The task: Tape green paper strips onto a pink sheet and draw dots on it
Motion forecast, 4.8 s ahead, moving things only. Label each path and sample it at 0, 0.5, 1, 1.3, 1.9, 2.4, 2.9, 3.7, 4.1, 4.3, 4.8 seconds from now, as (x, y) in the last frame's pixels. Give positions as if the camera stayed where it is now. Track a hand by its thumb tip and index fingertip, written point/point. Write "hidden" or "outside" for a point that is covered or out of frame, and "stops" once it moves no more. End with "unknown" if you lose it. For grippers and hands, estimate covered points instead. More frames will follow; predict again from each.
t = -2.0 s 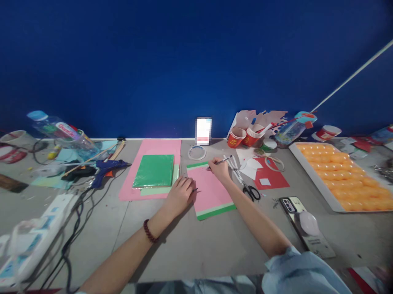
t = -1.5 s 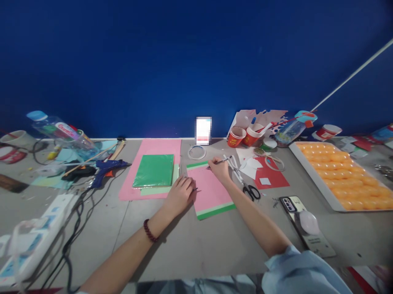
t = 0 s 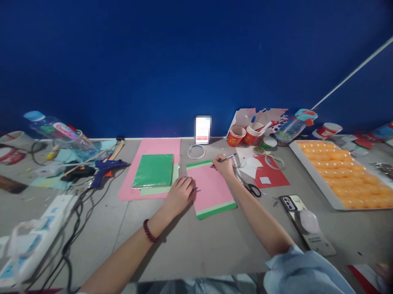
black-tipped pen: (223, 160) (227, 158) (226, 158) (227, 158) (229, 157) (229, 158) (211, 165) (205, 171) (207, 170) (207, 170) (211, 167)
right hand: (202, 162)/(206, 167) (206, 160)/(210, 165) (206, 162)/(210, 166) (207, 161)/(211, 165) (209, 160)/(213, 164) (209, 161)/(214, 166) (185, 165)/(191, 171) (182, 171)/(187, 180) (185, 169)/(190, 178) (185, 169)/(190, 178) (190, 167)/(194, 175)

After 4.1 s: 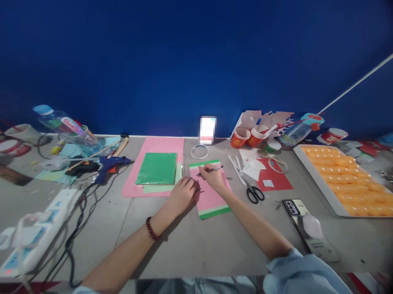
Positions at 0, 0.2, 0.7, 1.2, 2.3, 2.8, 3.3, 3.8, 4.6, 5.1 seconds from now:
black-tipped pen: (211, 171) (211, 171) (214, 168) (215, 168) (219, 165) (223, 163) (222, 164) (225, 162) (227, 161) (230, 160)
right hand: (188, 169)/(193, 178) (188, 169)/(193, 179) (193, 167)/(197, 175) (193, 167)/(197, 176) (198, 166)/(201, 173) (202, 165)/(205, 171) (202, 167)/(205, 172) (205, 165)/(208, 170) (208, 164)/(210, 169) (210, 162)/(213, 168)

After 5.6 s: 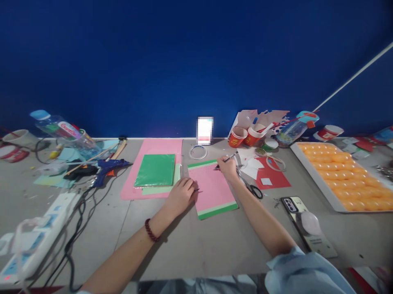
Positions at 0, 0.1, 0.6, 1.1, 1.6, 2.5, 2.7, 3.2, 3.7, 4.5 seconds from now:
black-tipped pen: (227, 160) (227, 160) (228, 159) (232, 158) (230, 159) (234, 158) (235, 157) (222, 197) (219, 204) (217, 205)
small dark pen cap: (200, 191) (200, 191) (200, 192) (200, 191) (200, 191) (200, 191) (200, 186) (213, 229) stops
left hand: (185, 194)/(186, 192) (184, 194)/(186, 192) (184, 194)/(186, 191) (185, 194)/(186, 191) (185, 194)/(186, 191) (185, 193)/(186, 190) (186, 190)/(189, 183) (196, 232)/(197, 224) stops
right hand: (207, 163)/(211, 168) (208, 163)/(211, 168) (210, 163)/(212, 167) (212, 161)/(214, 167) (212, 162)/(215, 168) (214, 159)/(218, 166) (214, 153)/(214, 163) (197, 196)/(193, 196) (196, 207)/(193, 209) (196, 207)/(192, 210)

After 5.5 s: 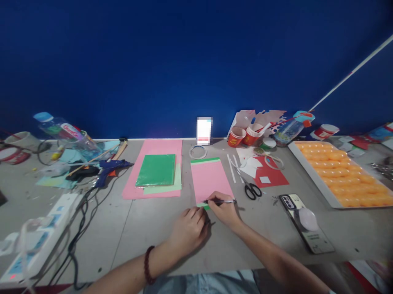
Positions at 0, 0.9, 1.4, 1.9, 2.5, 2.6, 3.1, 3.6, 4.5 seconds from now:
black-tipped pen: (220, 202) (224, 200) (226, 198) (229, 199) (229, 199) (229, 199) (231, 198) (231, 198) (234, 197)
right hand: (200, 204)/(197, 207) (203, 201)/(202, 207) (205, 199)/(205, 205) (208, 200)/(208, 205) (208, 201)/(207, 205) (208, 201)/(207, 205) (211, 199)/(210, 204) (211, 200)/(211, 206) (214, 198)/(215, 205)

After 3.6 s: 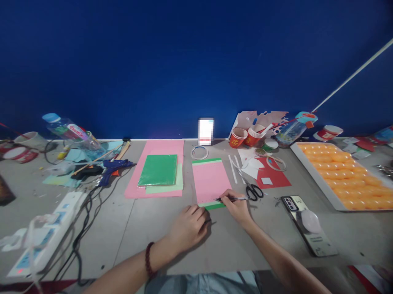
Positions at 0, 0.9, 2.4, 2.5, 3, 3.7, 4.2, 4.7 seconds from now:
black-tipped pen: (233, 199) (236, 198) (239, 197) (240, 197) (242, 195) stops
right hand: (213, 200)/(212, 206) (215, 199)/(217, 206) (219, 197)/(221, 205) (220, 195)/(223, 204) (222, 196)/(224, 203) (223, 195)/(225, 202) stops

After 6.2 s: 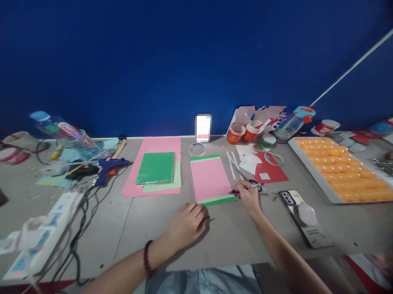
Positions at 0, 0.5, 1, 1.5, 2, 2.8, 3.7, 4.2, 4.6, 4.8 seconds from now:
black-tipped pen: (247, 188) (249, 187) (250, 187) (250, 187) (234, 190) (219, 199) (224, 198) stops
right hand: (227, 189)/(228, 195) (229, 188)/(230, 194) (230, 188)/(230, 194) (230, 188)/(230, 193) (211, 190)/(212, 190) (198, 201)/(198, 203) (202, 198)/(203, 202) stops

